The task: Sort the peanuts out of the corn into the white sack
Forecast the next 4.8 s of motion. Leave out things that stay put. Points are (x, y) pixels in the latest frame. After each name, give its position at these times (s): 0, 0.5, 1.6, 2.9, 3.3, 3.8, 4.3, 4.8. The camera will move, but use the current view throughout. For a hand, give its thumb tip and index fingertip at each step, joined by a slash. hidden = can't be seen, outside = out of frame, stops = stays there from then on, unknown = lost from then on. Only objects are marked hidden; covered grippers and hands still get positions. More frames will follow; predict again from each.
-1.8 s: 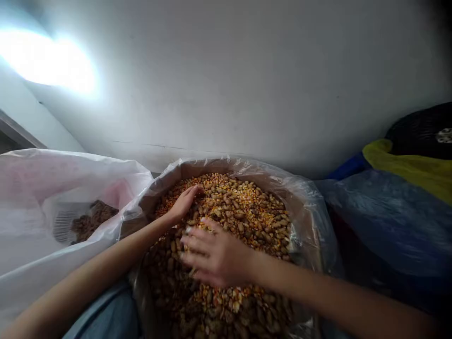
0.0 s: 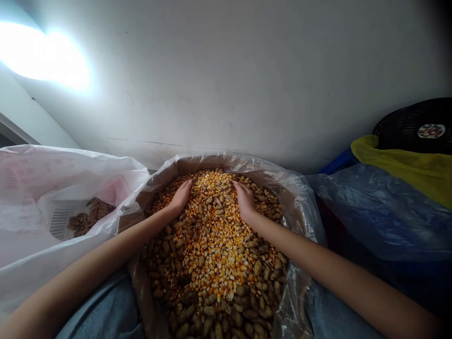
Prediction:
left hand: (192, 181)/(196, 179) (207, 184)/(210, 175) (197, 174)/(202, 171) (191, 211)/(189, 206) (192, 197)/(190, 204) (203, 204)/(201, 200) (206, 213)/(206, 212) (180, 177)/(189, 175)
right hand: (236, 183)/(231, 180) (219, 183)/(211, 177) (228, 176)/(222, 176) (207, 205)/(201, 200) (208, 199)/(208, 197) (220, 181)/(225, 193) (222, 184)/(223, 192) (223, 184)/(227, 192)

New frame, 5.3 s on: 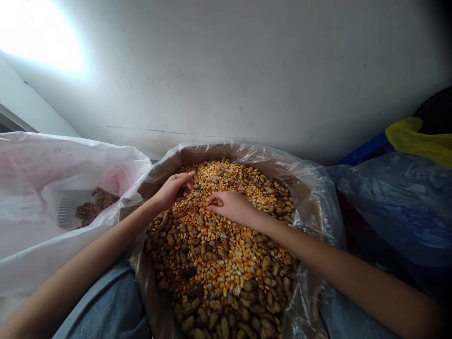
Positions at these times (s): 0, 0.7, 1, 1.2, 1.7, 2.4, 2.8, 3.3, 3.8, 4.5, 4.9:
handful of peanuts in shells: (237, 192) (234, 197) (235, 196) (235, 195) (235, 192) (234, 200) (237, 191) (237, 195) hidden hidden (223, 215)
handful of peanuts in shells: (183, 189) (182, 192) (181, 193) (179, 195) (175, 190) (168, 182) (167, 181) (170, 185) hidden hidden hidden
left hand: (194, 173)/(192, 187) (204, 199)/(202, 206) (191, 179)/(186, 192) (192, 183)/(187, 194) (204, 220)/(194, 218) (174, 171)/(177, 175) (170, 169)/(178, 172) (174, 169)/(184, 172) (193, 227)/(198, 225) (188, 205)/(189, 203) (84, 194)/(78, 193)
right hand: (208, 207)/(209, 205) (223, 185)/(221, 191) (213, 224)/(207, 220) (211, 218)/(209, 217) (231, 180)/(229, 187) (220, 191)/(219, 194) (232, 179)/(230, 183) (228, 181)/(231, 190) (231, 249)/(222, 251) (224, 242)/(222, 237) (219, 222)/(215, 222)

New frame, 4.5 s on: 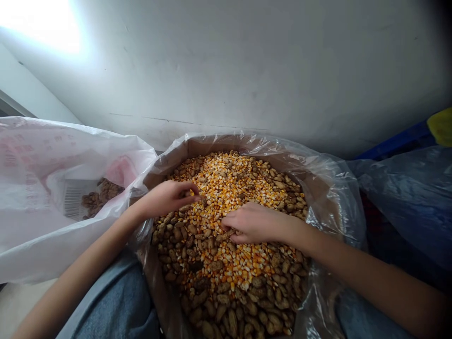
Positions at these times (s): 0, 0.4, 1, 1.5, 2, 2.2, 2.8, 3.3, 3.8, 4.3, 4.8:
handful of peanuts in shells: hidden (234, 211) (242, 206) (247, 209) (250, 190) stops
handful of peanuts in shells: hidden hidden hidden (205, 255) (218, 208) (213, 207) (207, 207) (206, 209) (211, 205) (209, 205) (204, 203)
left hand: (197, 199)/(196, 197) (86, 185)/(81, 184) (200, 268)/(222, 254) (204, 260)/(213, 259) (219, 198)/(229, 198) (215, 195)/(226, 193) (218, 195)/(225, 196) (217, 192)/(222, 200) (217, 195)/(225, 202) (217, 195)/(220, 204) (215, 198)/(218, 200)
right hand: (233, 238)/(230, 232) (230, 218)/(225, 217) (232, 199)/(229, 204) (235, 201)/(231, 206) (243, 182)/(242, 180) (243, 182)/(244, 181) (242, 182)/(242, 181) (242, 182)/(242, 181) (244, 182)/(242, 182) (243, 182)/(242, 183) (245, 182)/(238, 178)

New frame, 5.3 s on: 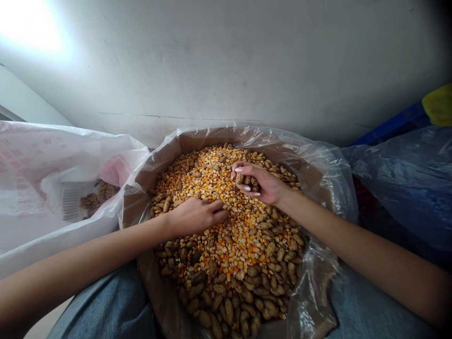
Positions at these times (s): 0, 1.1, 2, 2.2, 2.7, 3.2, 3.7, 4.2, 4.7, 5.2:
handful of peanuts in shells: (247, 181) (261, 173) (257, 171) (257, 172) (258, 171) (259, 176) stops
handful of peanuts in shells: hidden (186, 181) hidden hidden hidden hidden hidden hidden (192, 186) (185, 190)
left hand: (218, 218)/(226, 215) (188, 163)/(197, 174) (168, 197)/(162, 197) (169, 201)/(167, 200) (171, 200)/(171, 197) (77, 180)/(67, 175) (169, 197)/(164, 194) (173, 196)/(173, 193) (197, 171)/(207, 174) (192, 173)/(201, 177)
right hand: (237, 172)/(235, 172) (253, 160)/(250, 162) (250, 163)/(247, 165) stops

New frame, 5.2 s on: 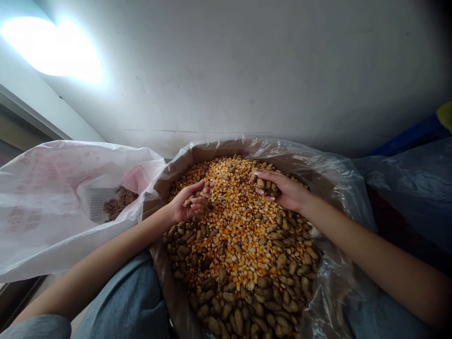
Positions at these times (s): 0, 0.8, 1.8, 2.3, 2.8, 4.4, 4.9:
handful of peanuts in shells: (266, 186) (272, 180) hidden hidden (86, 191) hidden hidden
handful of peanuts in shells: (197, 198) hidden (122, 192) (93, 201) outside hidden hidden
left hand: (203, 182)/(212, 186) (224, 182)/(222, 176) (132, 170)/(132, 174) (96, 200)/(96, 185) outside (284, 272)/(313, 262) unknown
right hand: (256, 175)/(253, 177) (264, 168)/(260, 164) (260, 192)/(254, 189) (234, 177)/(233, 176) (72, 161)/(86, 169) (289, 245)/(266, 208) unknown

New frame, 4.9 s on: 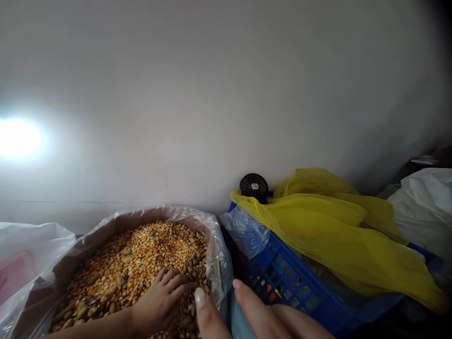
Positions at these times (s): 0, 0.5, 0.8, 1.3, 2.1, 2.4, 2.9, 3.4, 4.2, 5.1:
small bunch of peanuts in shells: hidden hidden hidden hidden hidden (195, 251) (197, 258) hidden hidden (203, 241)

